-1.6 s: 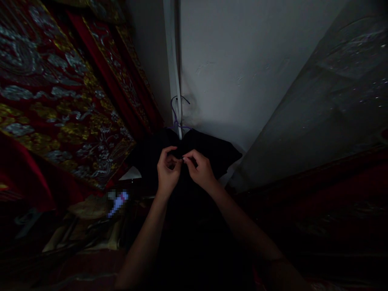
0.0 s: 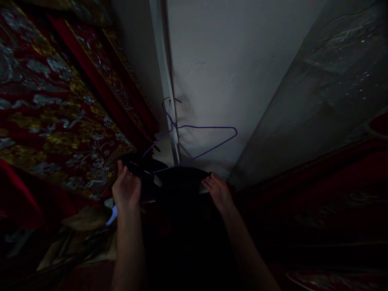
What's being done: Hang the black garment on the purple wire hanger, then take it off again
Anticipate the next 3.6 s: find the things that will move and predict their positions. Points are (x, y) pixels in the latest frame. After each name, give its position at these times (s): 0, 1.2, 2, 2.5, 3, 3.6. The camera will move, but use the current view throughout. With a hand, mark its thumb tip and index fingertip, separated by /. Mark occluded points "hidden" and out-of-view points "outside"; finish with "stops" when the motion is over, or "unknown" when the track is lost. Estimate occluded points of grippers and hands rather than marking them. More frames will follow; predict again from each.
black garment: (181, 212) (201, 222) (181, 208) (178, 214) (177, 214) (170, 212)
left hand: (128, 169)/(121, 162) (182, 214)/(182, 213) (142, 178)/(141, 184) (146, 185)/(133, 198) (146, 182)/(139, 193) (143, 159)/(138, 169)
right hand: (210, 175)/(211, 176) (208, 163)/(194, 159) (199, 160)/(198, 164) (201, 162)/(198, 165) (202, 168)/(196, 168) (200, 169)/(193, 169)

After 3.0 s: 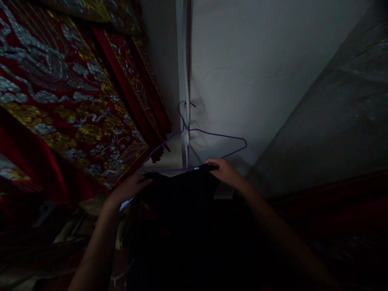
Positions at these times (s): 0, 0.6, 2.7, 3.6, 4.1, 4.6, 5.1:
black garment: (181, 214) (174, 210) (197, 192) (176, 239) (147, 242) (197, 203) (187, 198)
purple wire hanger: (189, 147) (186, 147) (189, 135) (140, 173) (146, 188) (201, 149) (185, 145)
left hand: (154, 178)/(147, 188) (154, 156)/(148, 165) (152, 150)/(155, 145) (142, 150)/(148, 150) (170, 152)/(190, 168) unknown

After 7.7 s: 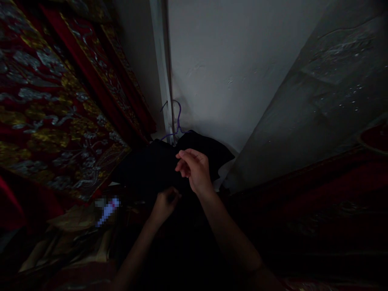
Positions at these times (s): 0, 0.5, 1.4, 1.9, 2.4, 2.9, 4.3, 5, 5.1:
black garment: (175, 186) (181, 201) (176, 227) (187, 240) (173, 225) (187, 222) (191, 208) (205, 222) (182, 248)
purple wire hanger: (175, 140) (175, 140) (175, 140) (175, 140) (175, 140) (175, 140) (176, 144) (171, 162) (152, 177)
left hand: (180, 194)/(180, 194) (180, 154)/(181, 155) (151, 183)/(153, 184) (182, 200)/(185, 193) (149, 212)/(151, 209) (146, 177)/(150, 178) (135, 154)/(134, 151) (159, 159)/(169, 155) (145, 166)/(159, 161)
right hand: (180, 150)/(177, 157) (184, 157)/(186, 165) (180, 202)/(182, 198) (187, 191)/(177, 191) (184, 158)/(184, 162) (212, 159)/(214, 164) (209, 162)/(211, 160) (238, 208)/(222, 192) outside/(188, 245)

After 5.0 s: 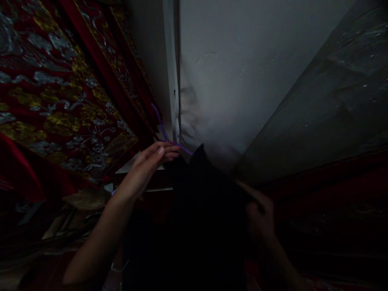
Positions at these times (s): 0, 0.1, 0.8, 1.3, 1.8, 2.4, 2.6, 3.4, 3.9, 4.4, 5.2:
black garment: (206, 210) (183, 231) (169, 218) (179, 196) (181, 189) (178, 190) (177, 192) (182, 195) (177, 189) (181, 187) (189, 237)
purple wire hanger: (176, 149) (156, 164) (146, 172) (173, 137) (174, 134) stops
left hand: (164, 147)/(174, 145) (151, 153)/(164, 150) (122, 165)/(121, 158) (171, 187)/(177, 171) (178, 190)/(175, 191) (179, 192)/(172, 184) (177, 193)/(170, 189) (174, 155)/(172, 144) (155, 135)/(157, 135) unknown
right hand: (240, 200)/(225, 185) outside/(188, 230) (200, 146)/(201, 155) (231, 139)/(227, 145) (203, 173)/(203, 173) (182, 188)/(184, 194) (178, 188)/(178, 196) (183, 141)/(184, 151) (179, 158)/(179, 164) (182, 191)/(185, 199) (185, 200)/(193, 204)

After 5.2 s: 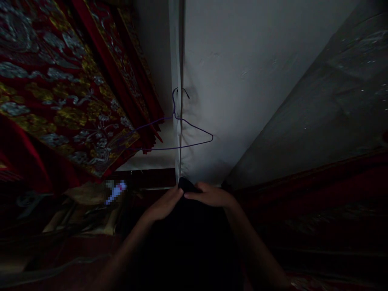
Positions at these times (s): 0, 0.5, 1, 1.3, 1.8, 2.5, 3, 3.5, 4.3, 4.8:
black garment: (188, 230) (181, 201) (178, 201) (179, 202) (173, 199) (180, 189) (178, 191) (177, 193) (175, 229) (156, 213)
purple wire hanger: (173, 133) (173, 133) (173, 133) (173, 133) (182, 135) (181, 131) (179, 131) (177, 131) (139, 161) (169, 165)
left hand: (183, 190)/(189, 190) (153, 183)/(150, 191) (139, 167)/(137, 174) (144, 174)/(138, 180) (144, 134)/(148, 130) (138, 136)/(139, 134) unknown
right hand: (185, 195)/(192, 199) (194, 141)/(195, 147) (199, 149)/(203, 156) (199, 150)/(205, 158) (195, 152)/(199, 160) (221, 140)/(222, 144) unknown

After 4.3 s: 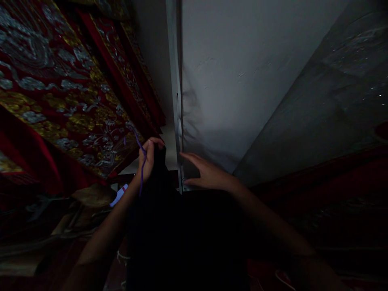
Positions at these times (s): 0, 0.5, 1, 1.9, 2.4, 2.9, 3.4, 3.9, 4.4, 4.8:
black garment: (179, 226) (161, 212) (179, 180) (171, 183) (182, 179) (178, 180) (179, 181) (179, 180) (171, 180) (176, 179)
purple wire hanger: (143, 162) (171, 165) (175, 129) stops
left hand: (153, 138)/(165, 147) (186, 167)/(189, 152) unknown
right hand: (184, 185)/(177, 156) (198, 168)/(200, 145) (206, 152)/(210, 122) (181, 183)/(182, 193) (178, 186)/(179, 193) (188, 155)/(189, 163) (178, 187)/(182, 193) (174, 186)/(175, 191) (182, 134)/(181, 139) (179, 140)/(179, 148)

